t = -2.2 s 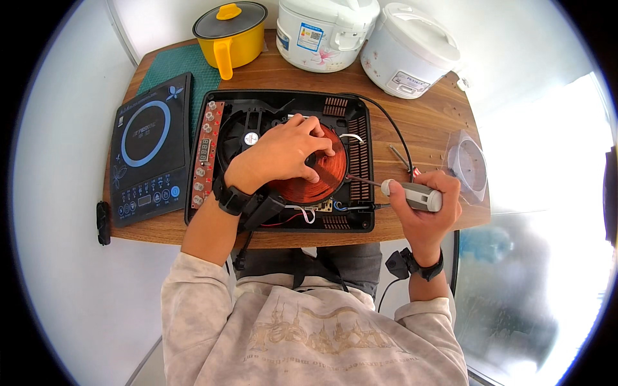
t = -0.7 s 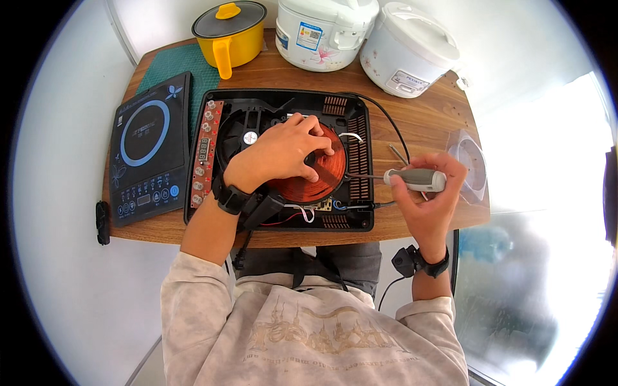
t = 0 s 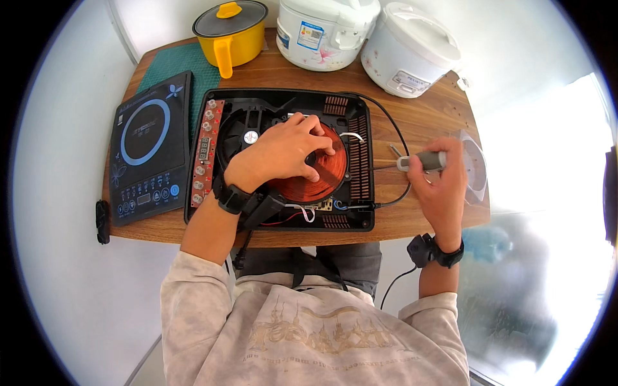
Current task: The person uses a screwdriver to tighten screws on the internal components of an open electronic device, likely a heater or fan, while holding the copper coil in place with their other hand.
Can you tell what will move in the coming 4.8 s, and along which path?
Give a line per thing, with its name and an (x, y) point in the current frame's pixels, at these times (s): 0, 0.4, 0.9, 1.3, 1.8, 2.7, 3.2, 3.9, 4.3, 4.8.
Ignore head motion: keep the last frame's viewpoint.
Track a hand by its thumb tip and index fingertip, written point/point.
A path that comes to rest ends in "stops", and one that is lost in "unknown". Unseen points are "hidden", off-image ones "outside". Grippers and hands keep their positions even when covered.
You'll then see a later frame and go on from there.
grey and white screwdriver: (413, 163) (413, 164) (410, 164) (405, 163) (401, 152) (381, 160) (380, 167) (404, 164) (403, 185) (407, 191)
right hand: (412, 158)/(430, 146) (417, 157)/(435, 147) (414, 156)/(433, 147) (405, 159)/(424, 148) (390, 149)/(418, 118) (375, 172)/(390, 144) (380, 177)/(390, 162) (394, 171)/(420, 138) (396, 193)/(420, 172) (403, 194)/(424, 180)

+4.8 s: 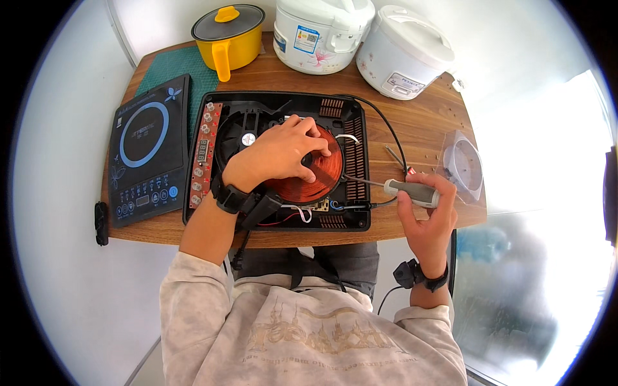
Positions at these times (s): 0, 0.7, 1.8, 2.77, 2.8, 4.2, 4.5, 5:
grey and white screwdriver: (403, 190) (405, 196) (402, 194) (390, 206) (390, 206) (397, 182) (391, 172) (404, 127)
right hand: (398, 193)/(419, 179) (403, 206)/(424, 188) (395, 197)/(423, 189) (384, 198)/(408, 209) (383, 198)/(407, 209) (387, 182)/(413, 167) (378, 178)/(401, 154) (402, 116)/(421, 93)

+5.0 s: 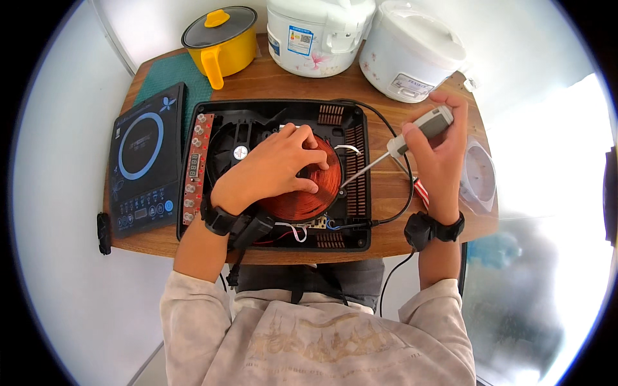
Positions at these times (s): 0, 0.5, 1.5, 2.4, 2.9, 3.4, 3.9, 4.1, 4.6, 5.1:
grey and white screwdriver: (408, 138) (422, 147) (406, 152) (395, 138) (386, 133) (384, 135) (378, 129) (375, 133) (343, 165) (354, 167)
left hand: (313, 187)/(319, 169) (323, 197)/(340, 179) (324, 205)/(344, 187) (325, 203)/(343, 184) (324, 203)/(343, 173) (324, 200)/(345, 168) (310, 181)/(323, 154) stops
right hand: (406, 126)/(428, 98) (423, 128)/(444, 113) (404, 130)/(426, 122) (389, 120)/(407, 105) (376, 118)/(397, 91) (371, 120)/(401, 96) (373, 111)/(392, 90) (372, 118)/(390, 93) (341, 179)/(342, 156) (342, 178)/(358, 157)

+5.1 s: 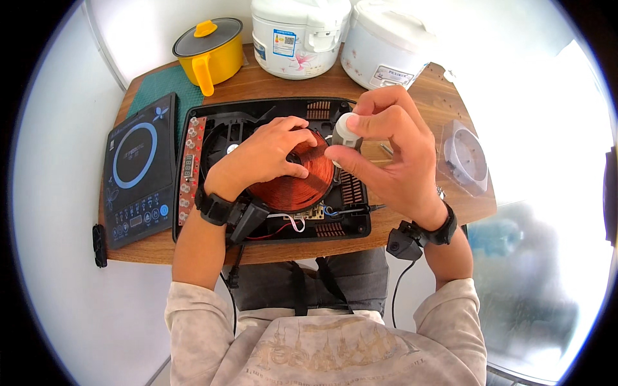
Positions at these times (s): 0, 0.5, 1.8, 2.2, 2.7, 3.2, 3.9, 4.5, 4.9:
grey and white screwdriver: (345, 138) (352, 140) (387, 159) (414, 140) (401, 146) (399, 143) (393, 128) stops
right hand: (335, 152)/(348, 126) (342, 162)/(361, 127) (365, 174)/(389, 139) (412, 143)/(447, 107) (402, 147)/(420, 117) (406, 145)/(415, 121) (402, 127)/(404, 100) stops

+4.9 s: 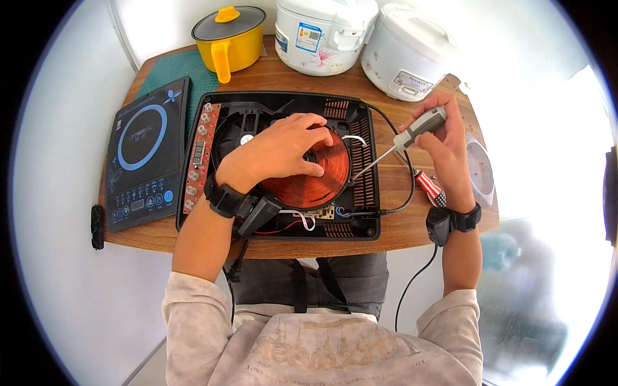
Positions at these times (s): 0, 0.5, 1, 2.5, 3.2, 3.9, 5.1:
grey and white screwdriver: (408, 135) (399, 134) (398, 125) (381, 151) (383, 169) (405, 153) (415, 168)
right hand: (419, 134)/(423, 107) (394, 128)/(408, 104) (372, 130)/(404, 82) (376, 159)/(381, 130) (380, 182)/(400, 175) (385, 160)/(414, 119) (420, 179)/(440, 153)

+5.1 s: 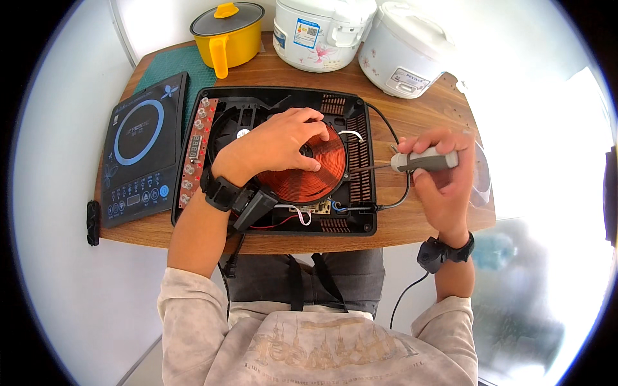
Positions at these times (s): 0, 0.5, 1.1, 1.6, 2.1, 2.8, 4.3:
grey and white screwdriver: (412, 162) (407, 174) (401, 181) (389, 166) (388, 160) (409, 159) (389, 123)
right hand: (417, 174)/(437, 148) (410, 186)/(430, 168) (400, 197)/(418, 180) (382, 164)/(405, 153) (383, 159)/(400, 140) (404, 155)/(425, 132) (377, 105)/(402, 90)

